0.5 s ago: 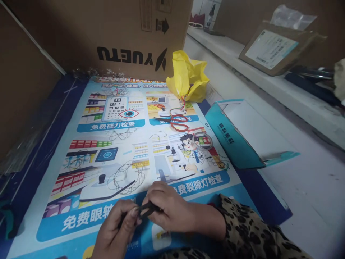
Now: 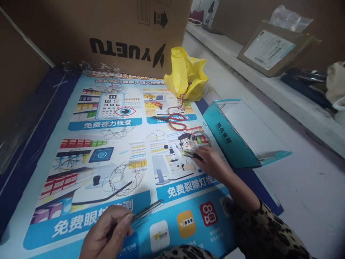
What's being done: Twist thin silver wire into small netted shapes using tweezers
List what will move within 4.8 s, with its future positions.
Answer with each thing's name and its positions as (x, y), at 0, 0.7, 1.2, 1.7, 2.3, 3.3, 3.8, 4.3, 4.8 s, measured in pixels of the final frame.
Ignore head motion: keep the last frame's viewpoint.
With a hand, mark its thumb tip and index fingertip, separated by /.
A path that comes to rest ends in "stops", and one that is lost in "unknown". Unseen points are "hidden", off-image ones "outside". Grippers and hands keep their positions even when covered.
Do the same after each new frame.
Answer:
short dark tweezers: (193, 155) (188, 152) (197, 147) (193, 159) (198, 151) (181, 133) (176, 131) (179, 131) (187, 108)
thin silver wire piece: (185, 145) (185, 145) (185, 145) (185, 147) (185, 146) (176, 145) (174, 144) (177, 145) (174, 132)
right hand: (195, 157)/(194, 156) (194, 155)/(194, 153) (201, 151)/(202, 151) (196, 162)/(200, 163) (197, 160)/(200, 162) (181, 141)/(178, 138) (176, 137)/(175, 136) (176, 138)/(173, 134) (183, 118)/(179, 113)

